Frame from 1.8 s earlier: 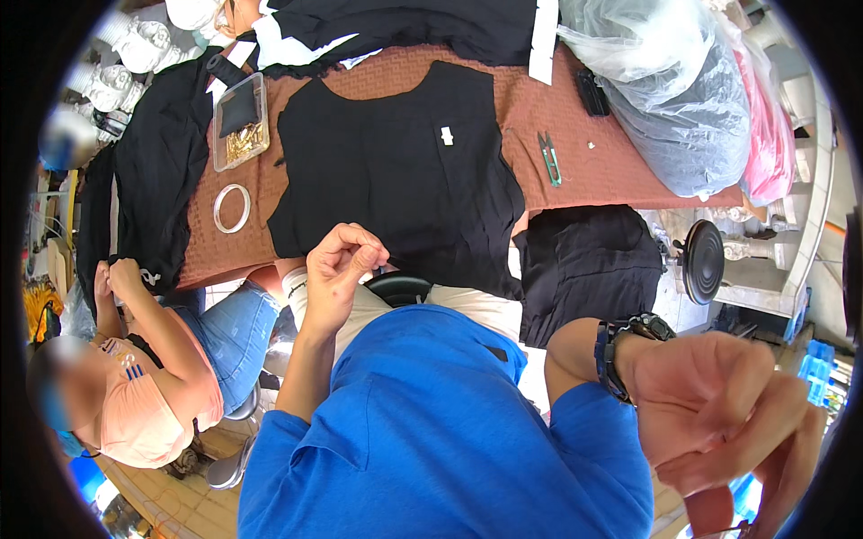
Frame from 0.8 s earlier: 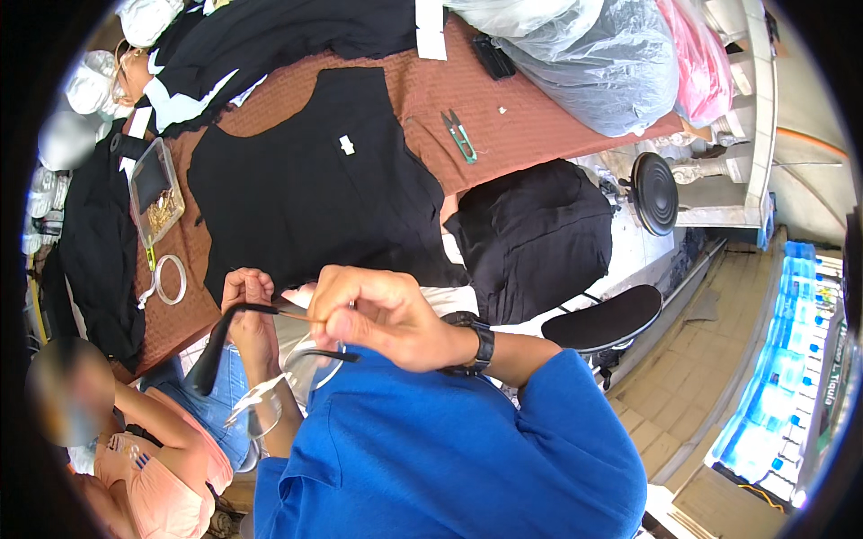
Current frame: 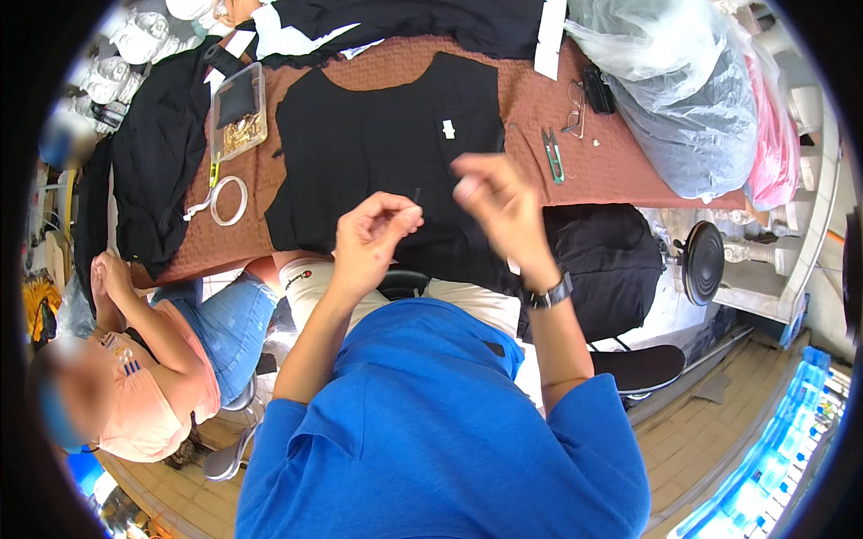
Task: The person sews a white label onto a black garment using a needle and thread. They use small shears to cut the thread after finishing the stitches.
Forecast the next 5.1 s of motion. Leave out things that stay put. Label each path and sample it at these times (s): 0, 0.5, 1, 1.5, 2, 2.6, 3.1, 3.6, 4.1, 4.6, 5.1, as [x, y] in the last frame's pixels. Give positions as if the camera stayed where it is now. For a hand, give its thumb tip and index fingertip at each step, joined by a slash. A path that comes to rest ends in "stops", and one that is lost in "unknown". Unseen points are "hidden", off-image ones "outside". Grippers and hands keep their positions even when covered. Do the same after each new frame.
black garment with white label: [394, 164] [394, 164] [394, 164] [394, 164] [402, 178] [408, 171] [410, 129] [399, 84] [390, 169] [399, 163] [400, 152]
left hand: [415, 212]/[416, 211] [417, 272]/[413, 271] [341, 292]/[338, 292] [313, 289]/[310, 286] [396, 99]/[385, 89] [396, 106]/[383, 90] [375, 14]/[377, 9] [321, 61]/outside [340, 176]/[360, 137] [380, 200]/[395, 184] [375, 172]/[380, 132]
right hand: [472, 182]/[477, 165] [582, 197]/[574, 198] [712, 232]/[707, 229] [737, 255]/[732, 255] [538, 123]/[540, 120] [474, 89]/[481, 91] [529, 11]/[535, 16] outside [442, 102]/[451, 101] [452, 139]/[462, 138] [451, 161]/[456, 155]

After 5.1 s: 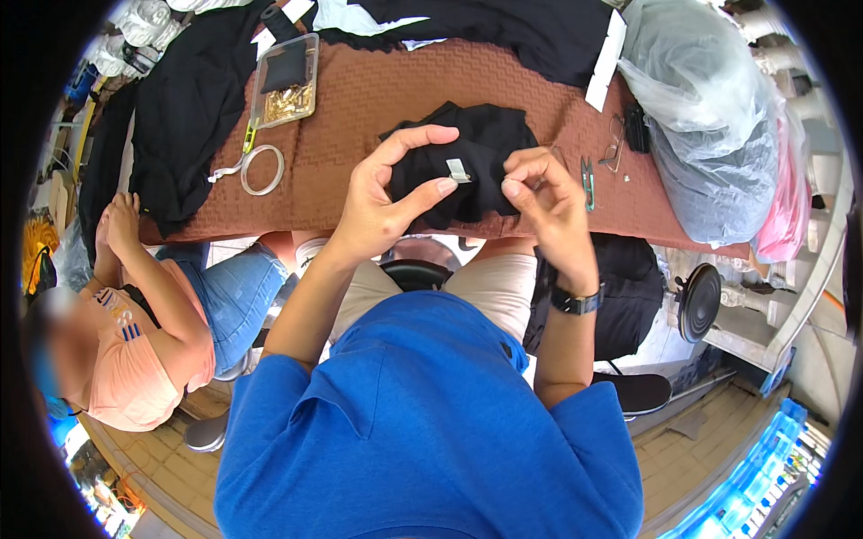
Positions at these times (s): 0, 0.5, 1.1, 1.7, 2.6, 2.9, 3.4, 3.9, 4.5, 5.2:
left hand: [443, 177]/[453, 139] [464, 185]/[462, 108] [462, 179]/[450, 118] [455, 178]/[442, 116] [452, 181]/[439, 122] [456, 177]/[440, 119] [437, 166]/[424, 112] [415, 153]/[403, 104] [415, 152]/[397, 102] [455, 181]/[439, 114]
right hand: [511, 180]/[516, 175] [469, 181]/[448, 154] [480, 193]/[469, 158] [476, 196]/[463, 165] [482, 186]/[480, 157] [482, 176]/[482, 153] [808, 267]/[792, 254] unknown

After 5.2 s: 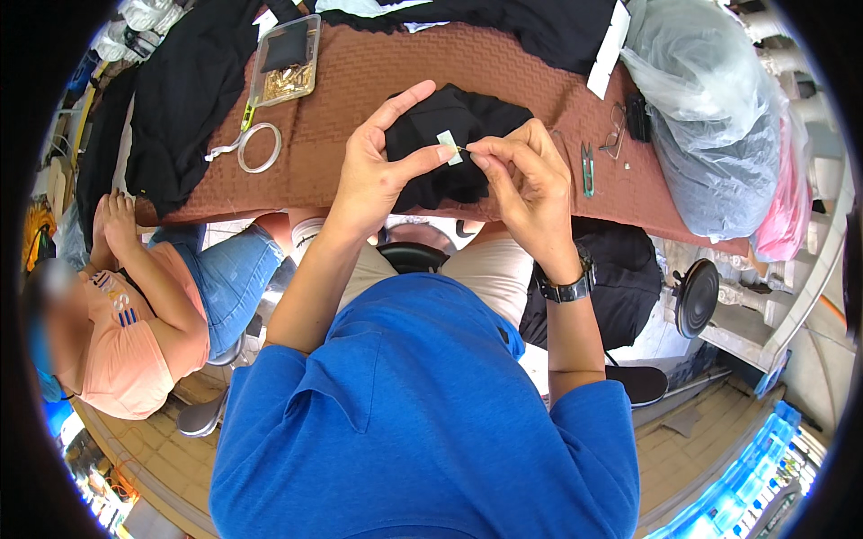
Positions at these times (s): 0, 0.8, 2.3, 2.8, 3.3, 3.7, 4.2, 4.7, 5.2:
left hand: [451, 155]/[436, 90] [449, 150]/[435, 87] [450, 153]/[437, 91] [448, 154]/[437, 93] [449, 154]/[435, 95] [446, 149]/[429, 89] [416, 136]/[398, 85] [422, 128]/[403, 77] [445, 148]/[426, 81]
right hand: [483, 159]/[476, 145] [485, 156]/[475, 142] [483, 158]/[474, 148] [479, 158]/[473, 149] [472, 152]/[473, 141] [466, 147]/[464, 142] unknown

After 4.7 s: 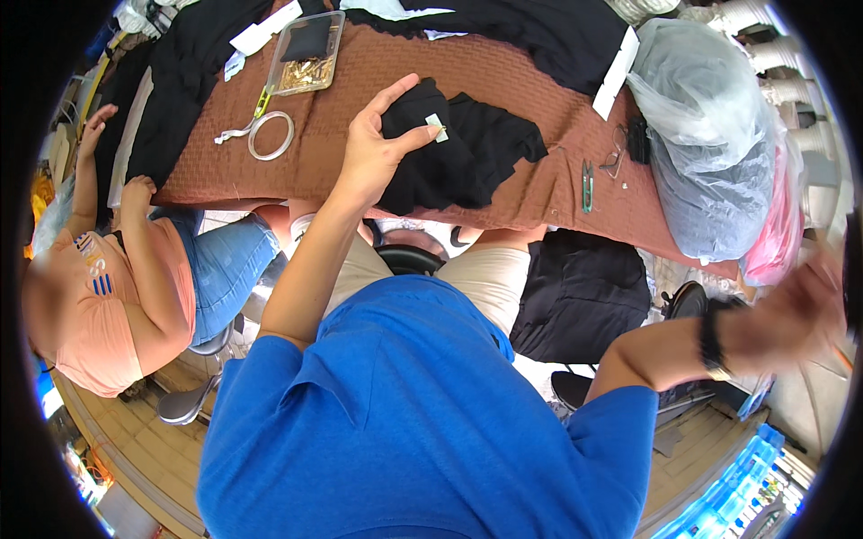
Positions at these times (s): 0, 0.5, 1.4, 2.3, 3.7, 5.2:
left hand: [436, 132]/[421, 81] [460, 152]/[446, 87] [459, 154]/[446, 90] [462, 158]/[452, 93] [423, 130]/[406, 85] unknown
right hand: [798, 240]/[807, 227] [492, 158]/[489, 143] [489, 155]/[485, 142] [488, 157]/[488, 143] [814, 298]/[818, 290] [491, 157]/[485, 140]

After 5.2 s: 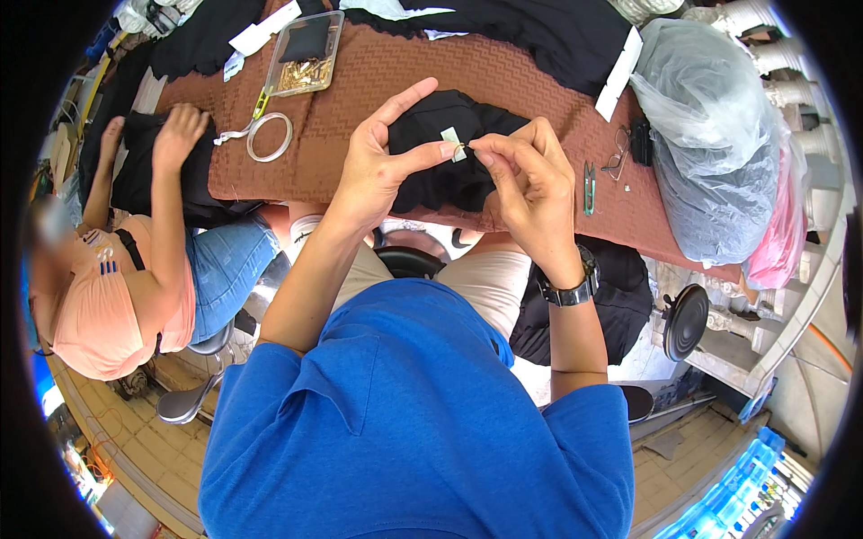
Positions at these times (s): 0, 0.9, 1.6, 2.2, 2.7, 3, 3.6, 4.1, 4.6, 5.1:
right hand: [487, 158]/[481, 141] [478, 158]/[474, 149] [470, 155]/[466, 144] [472, 151]/[472, 145] unknown

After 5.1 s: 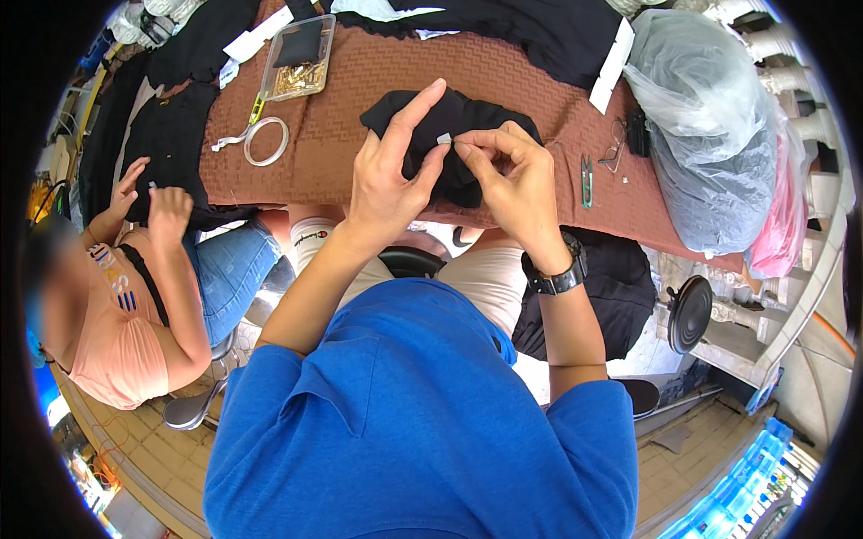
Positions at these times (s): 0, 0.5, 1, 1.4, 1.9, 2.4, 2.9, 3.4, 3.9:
black garment with white label: [449, 129] [446, 134] [446, 136] [449, 125] [442, 148] [437, 143] [436, 145] [448, 150] [449, 151]
left hand: [442, 148]/[440, 89] [438, 154]/[447, 96] [444, 134]/[453, 67] [379, 77]/[394, 78] [387, 134]/[420, 142] [419, 147]/[425, 137] [425, 150]/[428, 136] [437, 157]/[441, 143] [435, 147]/[444, 143]
right hand: [465, 150]/[462, 141] [454, 147]/[459, 135] [477, 53]/[439, 79] [433, 61]/[426, 58] [406, 242]/[426, 216] [448, 155]/[450, 144] [471, 153]/[479, 151] [826, 339]/[825, 349] unknown

